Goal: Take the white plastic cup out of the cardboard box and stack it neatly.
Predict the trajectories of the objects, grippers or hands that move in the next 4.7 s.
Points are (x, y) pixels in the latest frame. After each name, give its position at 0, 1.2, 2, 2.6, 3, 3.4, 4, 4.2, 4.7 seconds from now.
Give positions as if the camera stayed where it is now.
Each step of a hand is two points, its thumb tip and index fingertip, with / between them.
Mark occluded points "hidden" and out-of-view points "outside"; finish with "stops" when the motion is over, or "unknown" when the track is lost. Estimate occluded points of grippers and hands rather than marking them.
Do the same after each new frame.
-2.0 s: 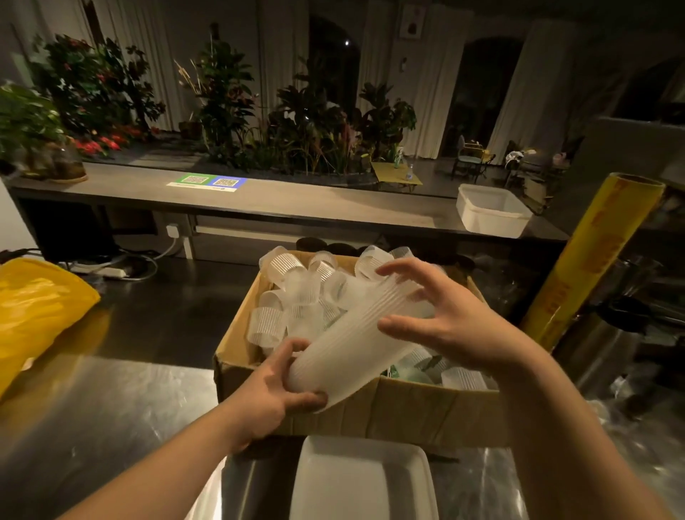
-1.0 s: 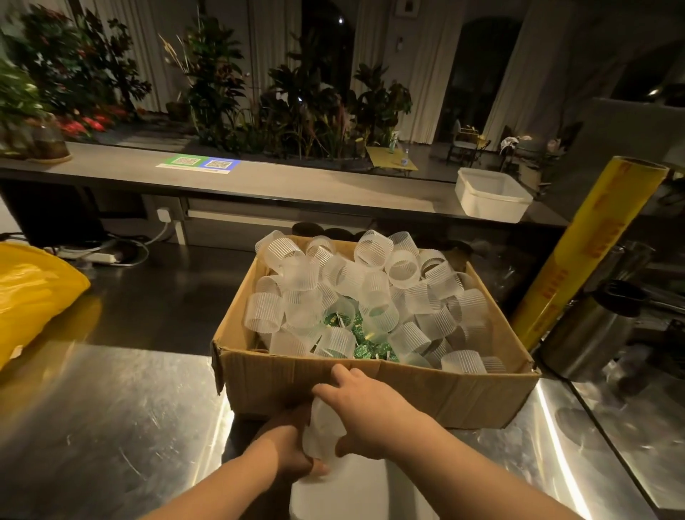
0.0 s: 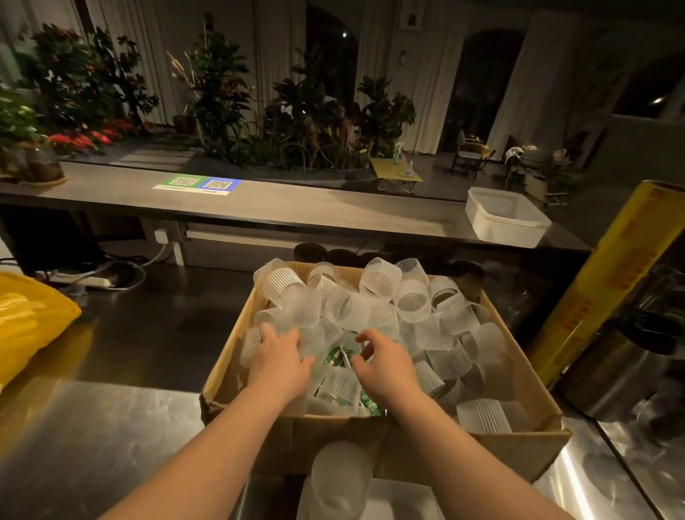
stack of ribbed plastic cups: (321, 366) (287, 342) (260, 331) (274, 338) (282, 338) (281, 340) (285, 340) (299, 347) (296, 352)
ribbed plastic cup: hidden hidden (308, 332) (313, 319) (304, 320) hidden hidden hidden hidden
ribbed plastic cup: hidden hidden (352, 314) (352, 314) (352, 314) (353, 318) (328, 330) (323, 336) hidden
left hand: (312, 349)/(302, 337) (329, 359)/(315, 317) (281, 328)/(248, 305) (303, 349)/(277, 307) (308, 353)/(287, 310) (307, 351)/(285, 314) (310, 353)/(290, 313) (314, 367)/(300, 323) (316, 368)/(303, 325)
right hand: (352, 351)/(354, 336) (336, 359)/(354, 320) (313, 349)/(302, 317) (326, 322)/(340, 340) (308, 335)/(316, 347) (348, 327)/(361, 295) (320, 355)/(320, 303) (322, 365)/(307, 308) (359, 310)/(369, 305)

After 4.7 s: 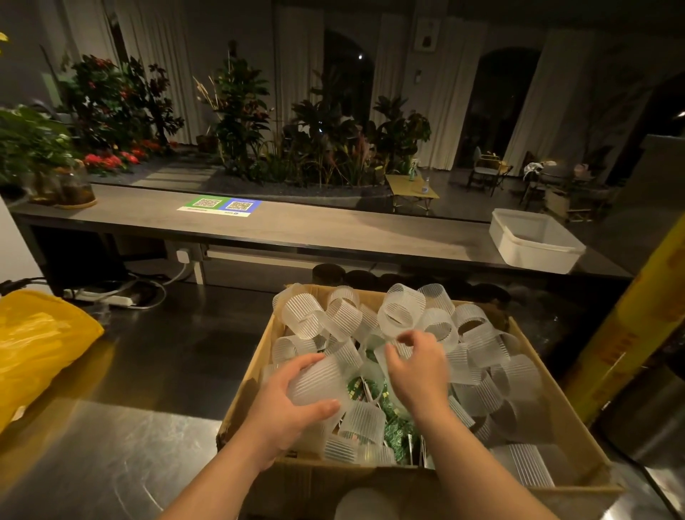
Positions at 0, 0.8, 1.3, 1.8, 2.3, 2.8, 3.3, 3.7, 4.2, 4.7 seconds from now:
stack of ribbed plastic cups: (318, 387) (321, 383) (322, 376) (322, 380) (323, 382) (324, 383) (324, 380) (329, 388) (322, 382) (297, 366)
ribbed plastic cup: (394, 359) (356, 340) (337, 359) hidden hidden hidden hidden hidden hidden hidden
ribbed plastic cup: hidden hidden hidden hidden (422, 341) (401, 330) (344, 359) hidden hidden hidden
left hand: (340, 405)/(325, 357) (341, 407)/(320, 353) (340, 405)/(317, 347) (339, 403)/(314, 345) (342, 407)/(318, 349) (343, 409)/(319, 351) (340, 408)/(316, 349) (337, 422)/(324, 349) (337, 403)/(308, 343) (320, 383)/(284, 338)
right hand: (383, 341)/(393, 335) (362, 358)/(372, 365) (337, 386)/(343, 385) (392, 374)/(379, 339) (396, 381)/(380, 346) (383, 346)/(390, 347) (349, 374)/(350, 379) (345, 386)/(343, 397) (337, 304)/(337, 315) (301, 315)/(316, 299)

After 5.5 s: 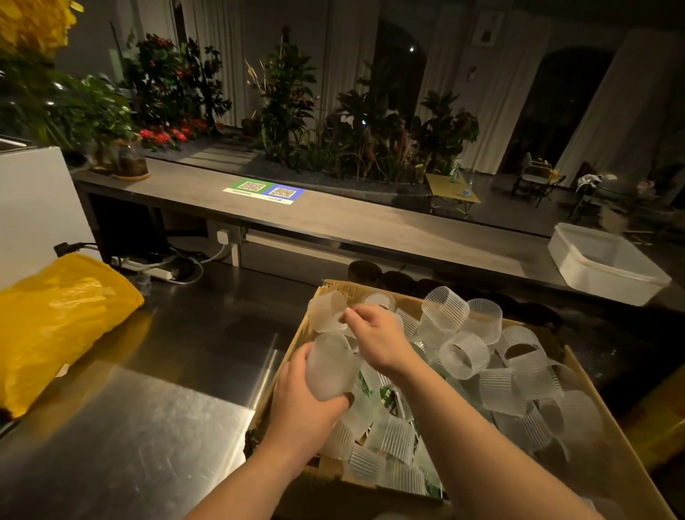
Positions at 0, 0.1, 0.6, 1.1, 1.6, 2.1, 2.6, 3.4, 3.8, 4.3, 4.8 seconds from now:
stack of ribbed plastic cups: (331, 367) (332, 366) (343, 372) (360, 385) (360, 384) (378, 392) (378, 400) (378, 400) (385, 408) (393, 411) (385, 409)
ribbed plastic cup: (327, 311) (324, 310) (364, 335) hidden hidden hidden hidden hidden hidden hidden hidden
ribbed plastic cup: (444, 309) (444, 309) (444, 309) (445, 305) (428, 304) (399, 370) hidden hidden hidden hidden hidden
ribbed plastic cup: hidden hidden hidden hidden hidden (441, 334) (438, 333) (441, 381) (428, 390) hidden hidden
ribbed plastic cup: hidden hidden hidden hidden hidden hidden hidden hidden (480, 360) (480, 360) (466, 352)
left hand: (354, 389)/(315, 336) (351, 388)/(312, 335) (357, 401)/(327, 338) (373, 418)/(345, 346) (374, 413)/(347, 344) (377, 433)/(365, 354) (383, 433)/(375, 360) (384, 434)/(373, 360) (383, 440)/(378, 367) (382, 440)/(383, 374) (387, 444)/(381, 373)
right hand: (342, 306)/(335, 319) (315, 306)/(313, 319) (375, 347)/(372, 309) (415, 331)/(417, 309) (422, 318)/(441, 289) (394, 392)/(396, 345) (442, 332)/(442, 315) (418, 384)/(438, 373) (409, 396)/(408, 353) (421, 388)/(400, 345) (455, 327)/(453, 324)

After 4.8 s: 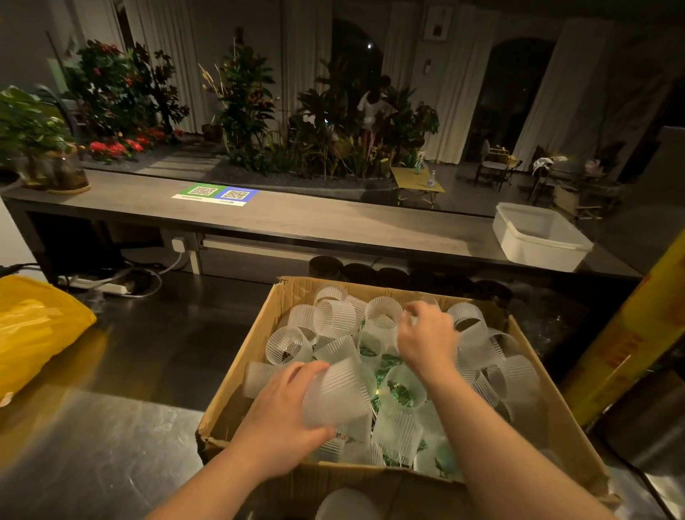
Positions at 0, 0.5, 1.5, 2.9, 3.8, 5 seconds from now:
stack of ribbed plastic cups: (336, 393) (333, 390) (336, 389) (341, 391) (340, 389) (343, 381)
ribbed plastic cup: hidden hidden (445, 353) (425, 346) hidden hidden
ribbed plastic cup: hidden hidden (403, 388) (403, 388) (406, 384) (371, 361)
right hand: (401, 308)/(401, 306) (404, 336)/(410, 337) (436, 358)/(461, 327) (418, 350)/(429, 361) (408, 349)/(402, 345) (376, 359)/(367, 343)

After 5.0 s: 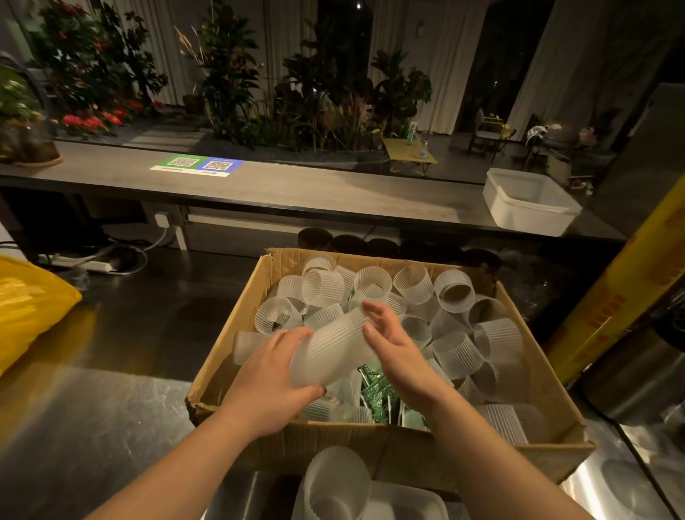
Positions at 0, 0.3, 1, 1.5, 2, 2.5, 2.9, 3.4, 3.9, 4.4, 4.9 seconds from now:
stack of ribbed plastic cups: (331, 347) (329, 351) (339, 344) (315, 330) (315, 331) (339, 348) (314, 327) (313, 325) (339, 340) (315, 321) (317, 323)
ribbed plastic cup: hidden (387, 344) (374, 321) hidden hidden hidden hidden hidden hidden hidden hidden
ribbed plastic cup: hidden hidden hidden (357, 341) (361, 345) (386, 333) hidden hidden hidden hidden hidden
ribbed plastic cup: hidden hidden hidden hidden hidden hidden (363, 330) (373, 333) (380, 326) hidden hidden
ribbed plastic cup: hidden hidden hidden hidden hidden hidden hidden hidden hidden (358, 351) (385, 328)
left hand: (325, 386)/(314, 327) (326, 383)/(311, 327) (327, 384)/(313, 326) (311, 363)/(284, 310) (313, 364)/(287, 312) (317, 382)/(314, 325) (308, 360)/(285, 310) (307, 361)/(284, 312) (313, 377)/(306, 322) (306, 355)/(281, 304) (307, 359)/(285, 309)
right hand: (363, 324)/(354, 310) (386, 329)/(397, 309) (374, 328)/(371, 293) (350, 350)/(355, 337) (373, 342)/(369, 331) (373, 337)/(364, 336) (371, 311)/(365, 315) (393, 331)/(387, 336) (374, 333)/(370, 336) (346, 372)/(347, 368) (397, 305)/(384, 315)

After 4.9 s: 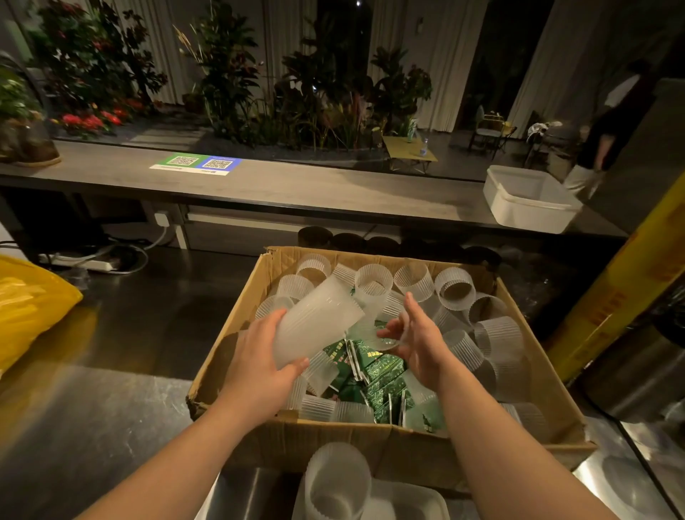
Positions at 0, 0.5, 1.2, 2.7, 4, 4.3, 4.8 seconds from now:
stack of ribbed plastic cups: (317, 321) (330, 337) (308, 315) (307, 309) (332, 333) (332, 328) (330, 327)
ribbed plastic cup: (385, 326) (402, 317) hidden hidden hidden hidden hidden
ribbed plastic cup: hidden hidden hidden (303, 369) (369, 317) hidden hidden
ribbed plastic cup: hidden hidden hidden hidden hidden (427, 378) (410, 374)
left hand: (308, 356)/(285, 307) (314, 371)/(303, 314) (302, 352)/(278, 305) (300, 347)/(272, 302) (310, 371)/(304, 316) (310, 366)/(296, 309) (312, 366)/(298, 311)
right hand: (397, 302)/(385, 313) (383, 325)/(371, 325) (341, 360)/(349, 328) (302, 389)/(317, 344) (372, 329)/(366, 336) (392, 306)/(386, 310) (402, 383)/(404, 354)

